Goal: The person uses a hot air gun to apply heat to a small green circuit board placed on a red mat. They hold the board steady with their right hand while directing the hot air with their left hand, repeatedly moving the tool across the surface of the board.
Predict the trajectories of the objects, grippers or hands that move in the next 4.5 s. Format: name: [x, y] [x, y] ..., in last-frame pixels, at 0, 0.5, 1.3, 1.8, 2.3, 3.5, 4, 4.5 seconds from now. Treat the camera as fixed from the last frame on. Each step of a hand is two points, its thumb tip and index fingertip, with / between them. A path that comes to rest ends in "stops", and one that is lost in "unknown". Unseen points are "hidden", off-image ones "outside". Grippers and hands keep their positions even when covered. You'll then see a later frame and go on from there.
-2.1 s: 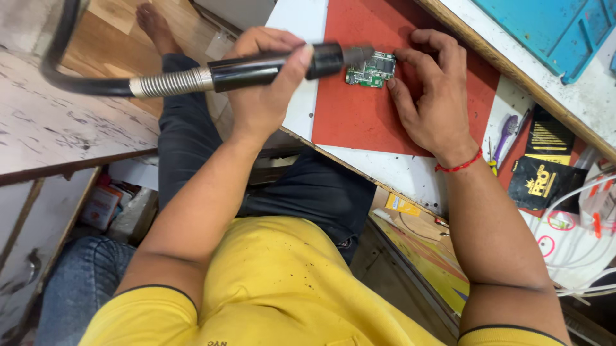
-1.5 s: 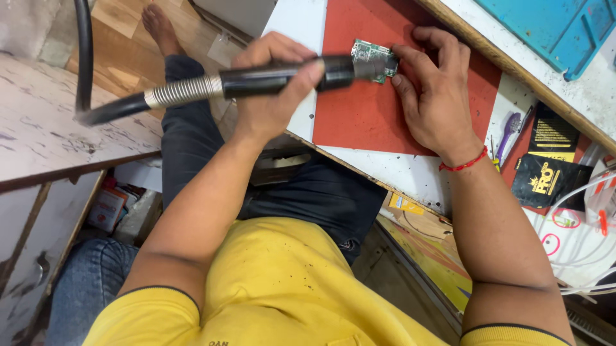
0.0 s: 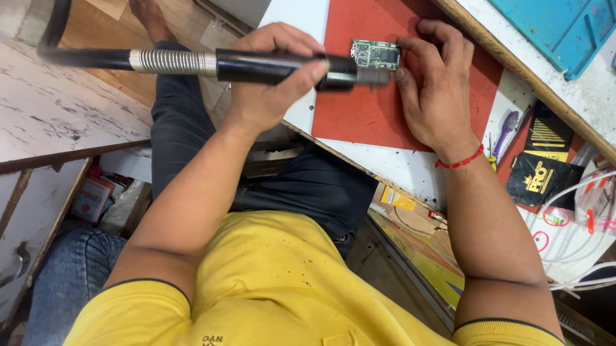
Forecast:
black hot air gun: [274, 69] [267, 57] [267, 55] [250, 51] [259, 51] [254, 47] [262, 50] [266, 57]
left hand: [321, 64]/[304, 54] [317, 55]/[299, 47] [316, 50]/[298, 47] [301, 42]/[284, 40] [305, 42]/[288, 40] [302, 37]/[282, 35] [309, 43]/[292, 39] [308, 44]/[289, 40]

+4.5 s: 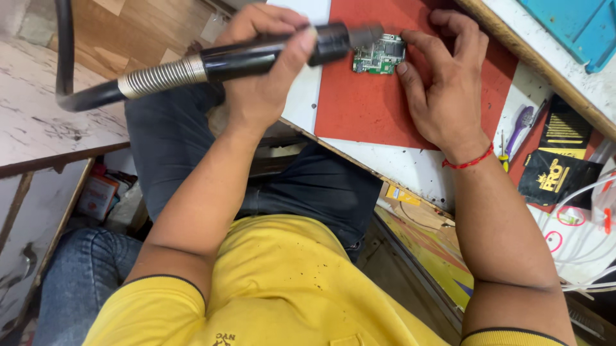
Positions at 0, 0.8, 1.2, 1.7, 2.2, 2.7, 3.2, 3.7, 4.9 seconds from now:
black hot air gun: [264, 55] [270, 57] [279, 61] [270, 57] [272, 51] [271, 51] [270, 56] [266, 62] [270, 56]
left hand: [308, 39]/[288, 35] [317, 46]/[297, 38] [322, 48]/[301, 43] [318, 51]/[299, 44] [321, 45]/[299, 37] [314, 46]/[296, 36] [314, 40]/[308, 27] [317, 52]/[306, 35] [313, 42]/[297, 28]

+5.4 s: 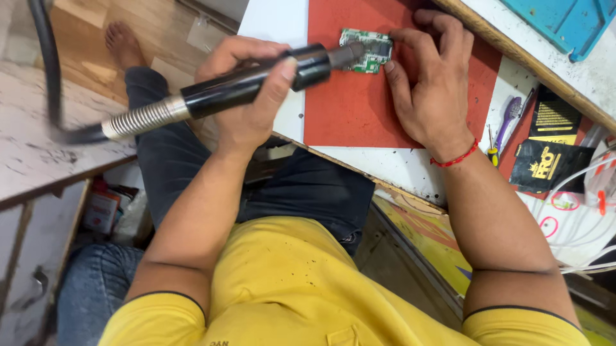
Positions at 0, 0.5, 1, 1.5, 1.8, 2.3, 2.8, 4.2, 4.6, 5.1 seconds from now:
black hot air gun: [244, 86] [258, 95] [242, 85] [247, 78] [257, 77] [250, 80] [249, 77] [242, 81] [237, 67] [218, 69]
small green circuit board: [366, 50] [374, 57] [375, 59] [375, 59] [376, 59] [374, 59] [370, 66] stops
left hand: [286, 64]/[269, 51] [294, 77]/[284, 67] [281, 67]/[271, 65] [289, 69]/[277, 66] [294, 64]/[280, 59] [288, 60]/[271, 57] [291, 62]/[273, 56] [282, 59]/[269, 60] [277, 52]/[262, 48] [240, 56]/[252, 39]
right hand: [395, 67]/[397, 42] [402, 76]/[406, 49] [373, 97]/[405, 63] [390, 93]/[403, 38] [389, 95]/[400, 39] [386, 95]/[396, 36] [383, 95]/[391, 41] [393, 85]/[393, 50] [388, 73]/[392, 39] [389, 74]/[395, 40]

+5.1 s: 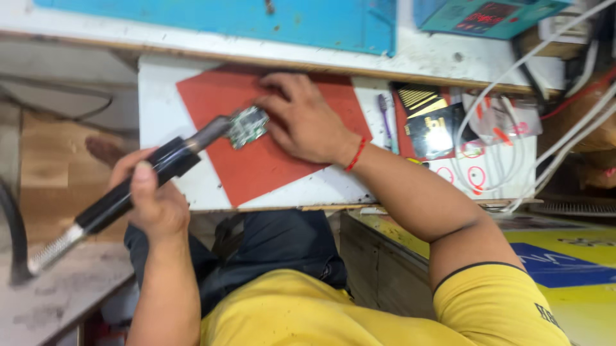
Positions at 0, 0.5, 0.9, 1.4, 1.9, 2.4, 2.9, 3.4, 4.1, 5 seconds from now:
black hot air gun: [129, 192] [133, 198] [133, 200] [140, 203] [138, 191] [145, 188] [146, 186] [164, 193] [168, 190] [160, 195]
left hand: [141, 175]/[149, 157] [147, 178]/[154, 160] [150, 178]/[157, 161] [157, 183]/[160, 165] [159, 162]/[156, 155] [172, 161]/[168, 157] [176, 163]/[172, 161] [188, 168]/[178, 163] [188, 166]/[178, 161] [182, 167]/[175, 164]

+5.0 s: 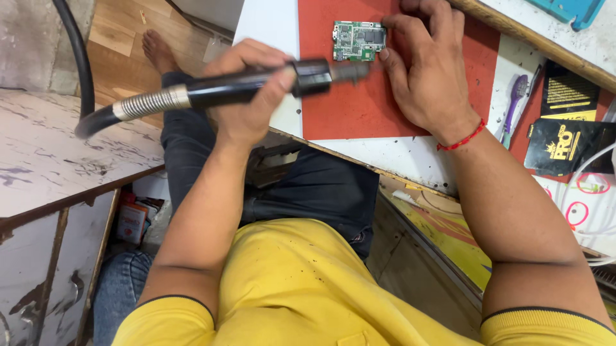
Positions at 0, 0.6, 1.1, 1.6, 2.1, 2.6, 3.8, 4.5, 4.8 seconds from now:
black hot air gun: [246, 87] [237, 78] [241, 72] [249, 79] [244, 85] [246, 75] [235, 75] [244, 78] [244, 77]
left hand: [283, 66]/[273, 60] [287, 61]/[269, 54] [284, 59]/[269, 56] [288, 65]/[272, 57] [279, 58]/[264, 54] [282, 56]/[268, 48] [266, 54]/[263, 50] [284, 62]/[278, 62] [284, 61]/[276, 59]
right hand: [391, 54]/[391, 30] [388, 57]/[389, 30] [384, 57]/[388, 31] [384, 61]/[383, 34] [382, 59]/[383, 33] [383, 55]/[384, 27] [403, 64]/outside [384, 73]/outside [380, 65]/outside

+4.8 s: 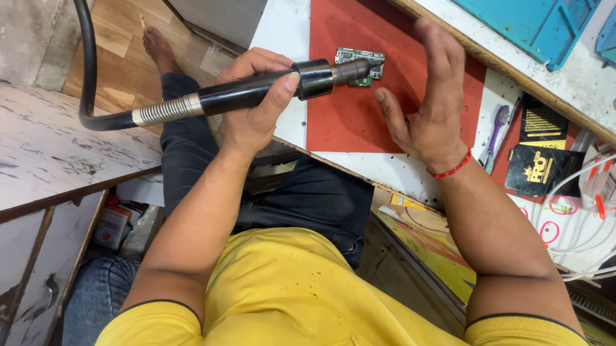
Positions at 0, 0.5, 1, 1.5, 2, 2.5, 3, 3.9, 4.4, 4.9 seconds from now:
black hot air gun: [255, 91] [259, 87] [249, 81] [243, 80] [244, 83] [239, 81] [247, 89] [240, 90] [242, 90] [252, 95]
left hand: [295, 78]/[286, 76] [300, 76]/[286, 71] [290, 68]/[274, 68] [282, 65]/[273, 64] [286, 71]/[274, 70] [280, 64]/[268, 63] [283, 76]/[271, 75] [286, 75]/[267, 70] [287, 76]/[269, 72] [290, 79]/[271, 72]
right hand: [383, 87]/[429, 31] [380, 86]/[389, 50] [382, 77]/[387, 48] [379, 79]/[381, 46] [381, 79]/[385, 48] [381, 80]/[389, 47] [379, 82]/[386, 55] stops

